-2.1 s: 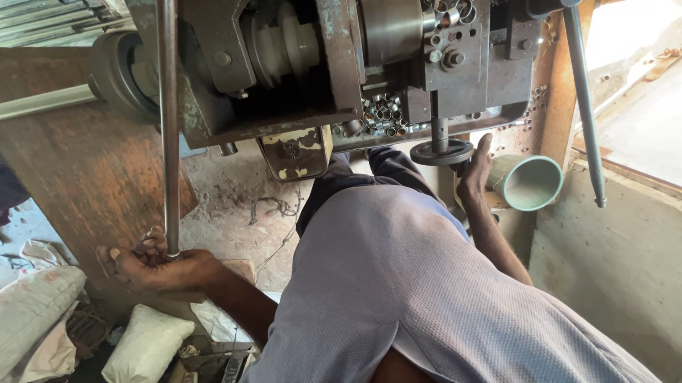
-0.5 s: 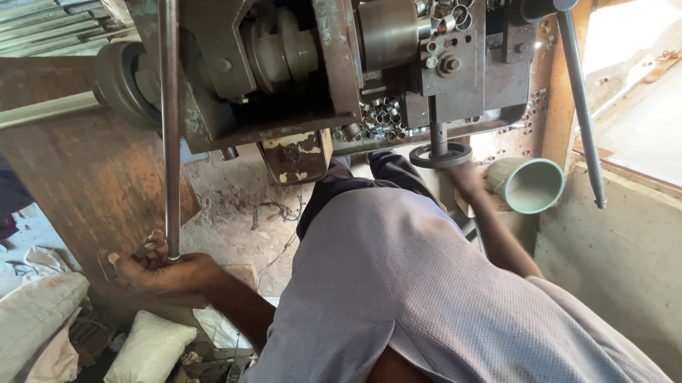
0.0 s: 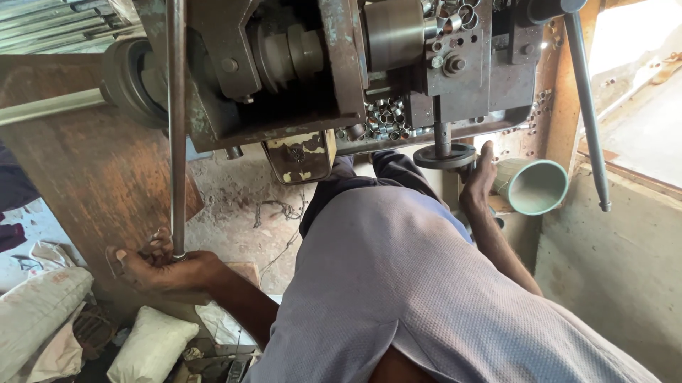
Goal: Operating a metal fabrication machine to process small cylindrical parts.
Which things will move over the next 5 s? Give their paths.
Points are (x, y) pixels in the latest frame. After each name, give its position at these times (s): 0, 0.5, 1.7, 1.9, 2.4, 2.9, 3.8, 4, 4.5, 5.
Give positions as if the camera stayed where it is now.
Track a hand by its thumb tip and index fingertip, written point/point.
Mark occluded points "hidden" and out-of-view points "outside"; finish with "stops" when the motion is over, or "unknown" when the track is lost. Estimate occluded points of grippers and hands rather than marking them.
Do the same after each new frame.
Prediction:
left hand: (151, 255)/(130, 248) (155, 243)/(129, 251) (165, 236)/(124, 251) (133, 264)/(122, 241) (133, 255)/(135, 237) (162, 235)/(127, 252) (181, 247)/(153, 255) (157, 244)/(123, 251) (147, 262)/(127, 250) (149, 259)/(129, 246)
right hand: (492, 146)/(467, 159) (495, 143)/(470, 160) (413, 173)/(412, 183) (461, 163)/(457, 156) (492, 143)/(459, 153) (498, 141)/(470, 165) (434, 158)/(426, 157) (409, 170)/(419, 179) (435, 171)/(427, 182) (494, 141)/(463, 161)

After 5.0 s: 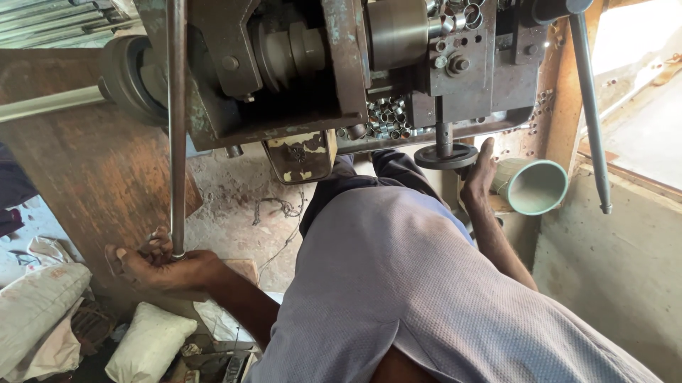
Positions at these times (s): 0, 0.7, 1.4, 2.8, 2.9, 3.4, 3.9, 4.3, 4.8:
left hand: (146, 258)/(126, 245) (142, 257)/(130, 242) (158, 237)/(116, 256) (151, 257)/(127, 252) (151, 258)/(131, 250) (151, 248)/(125, 249) (139, 264)/(124, 242) (135, 260)/(119, 242) (158, 245)/(128, 248)
right hand: (494, 140)/(462, 159) (425, 161)/(422, 164) (422, 170)/(422, 169) (495, 144)/(469, 167) (470, 151)/(449, 168) (457, 176)/(444, 180) (418, 167)/(418, 171) (416, 170)/(416, 167) (496, 142)/(462, 159)

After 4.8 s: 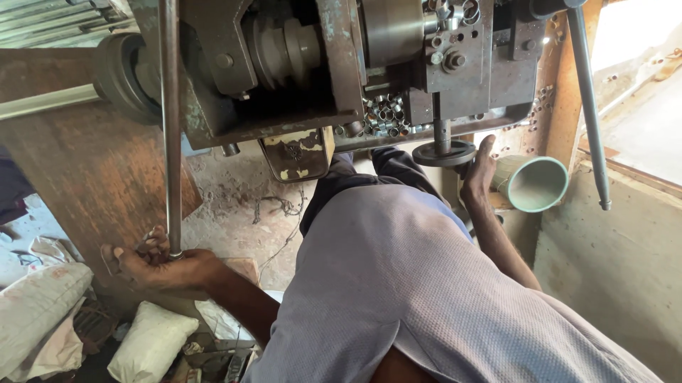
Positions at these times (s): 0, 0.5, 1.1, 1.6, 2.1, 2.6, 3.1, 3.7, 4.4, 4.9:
left hand: (155, 245)/(123, 248) (152, 243)/(126, 250) (143, 256)/(131, 241) (154, 244)/(122, 252) (149, 255)/(123, 246) (146, 251)/(120, 247) (119, 257)/(111, 237) (178, 242)/(146, 255) (164, 236)/(124, 251) (148, 253)/(125, 247)
right hand: (495, 139)/(461, 156) (472, 146)/(448, 162) (411, 167)/(408, 173) (435, 172)/(431, 178) (465, 155)/(445, 169) (491, 138)/(456, 155) (407, 156)/(407, 160) (430, 153)/(422, 152) (426, 175)/(421, 180) (496, 140)/(459, 152)

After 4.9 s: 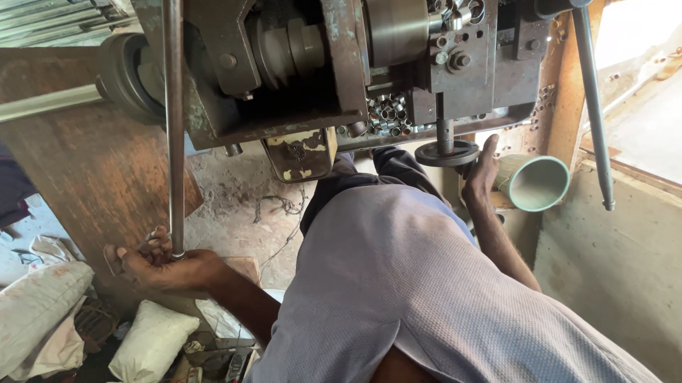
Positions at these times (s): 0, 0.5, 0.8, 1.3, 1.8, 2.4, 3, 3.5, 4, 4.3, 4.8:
left hand: (150, 251)/(128, 245) (153, 250)/(127, 250) (156, 247)/(128, 244) (173, 237)/(134, 255) (150, 247)/(123, 249) (143, 258)/(122, 242) (126, 262)/(116, 243) (155, 244)/(128, 250) (141, 261)/(117, 243) (150, 254)/(124, 249) (143, 255)/(139, 237)
right hand: (499, 140)/(462, 151) (430, 156)/(429, 165) (466, 161)/(458, 168) (433, 155)/(421, 157) (423, 167)/(422, 172) (495, 139)/(460, 155) (426, 163)/(421, 166) (421, 176)/(417, 174) (432, 174)/(424, 176) (421, 172)/(420, 170) (500, 142)/(462, 149)

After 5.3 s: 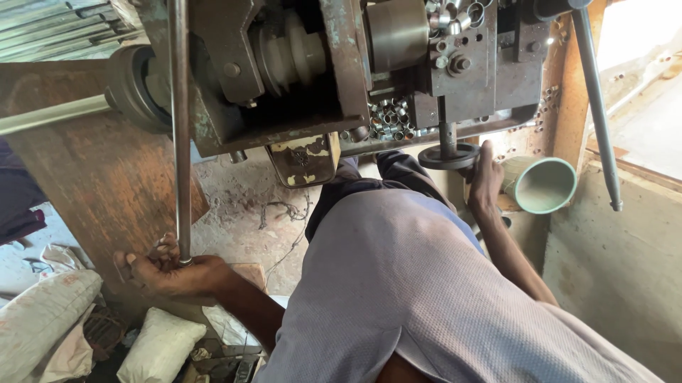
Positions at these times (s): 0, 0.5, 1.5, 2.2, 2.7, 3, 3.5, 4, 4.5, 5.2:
left hand: (159, 259)/(135, 253) (170, 252)/(140, 251) (162, 250)/(134, 251) (162, 253)/(137, 250) (133, 262)/(121, 243) (165, 249)/(140, 250) (148, 266)/(124, 247) (160, 250)/(136, 249) (148, 261)/(130, 244) (162, 241)/(132, 254)
right hand: (498, 143)/(463, 157) (470, 170)/(458, 174) (423, 177)/(423, 180) (500, 141)/(464, 157) (423, 161)/(425, 173) (446, 177)/(437, 177) (418, 172)/(422, 180) (458, 166)/(445, 178) (504, 141)/(472, 156) (454, 160)/(446, 177)

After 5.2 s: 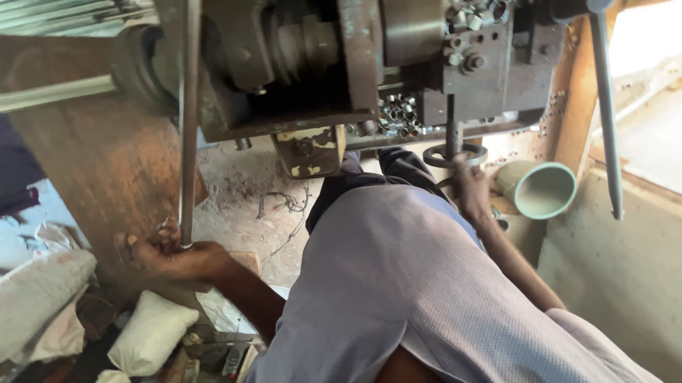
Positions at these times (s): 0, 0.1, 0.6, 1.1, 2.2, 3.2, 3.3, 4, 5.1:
long steel lever: (189, 119) (201, 111) (307, 65) (339, 41) (336, 39) (172, 118) (176, 123) (171, 118) (182, 119)
dark metal handwheel: (455, 155) (458, 163) (481, 214) (474, 225) (465, 222) (431, 155) (431, 154) (439, 153) (448, 152)
left hand: (167, 225)/(136, 237) (155, 225)/(146, 216) (192, 126)/(184, 110) (202, 74)/(196, 61) (207, 58)/(198, 42) (154, 225)/(121, 239) (164, 234)/(132, 242) (142, 239)/(118, 236) (161, 236)/(134, 231)
right hand: (462, 157)/(451, 175) (422, 167)/(431, 166) (445, 208)/(445, 213) (442, 195)/(440, 199) (425, 190)/(421, 189) (399, 171)/(397, 170) (411, 166)/(406, 162) (420, 163)/(419, 165) (458, 149)/(450, 162)

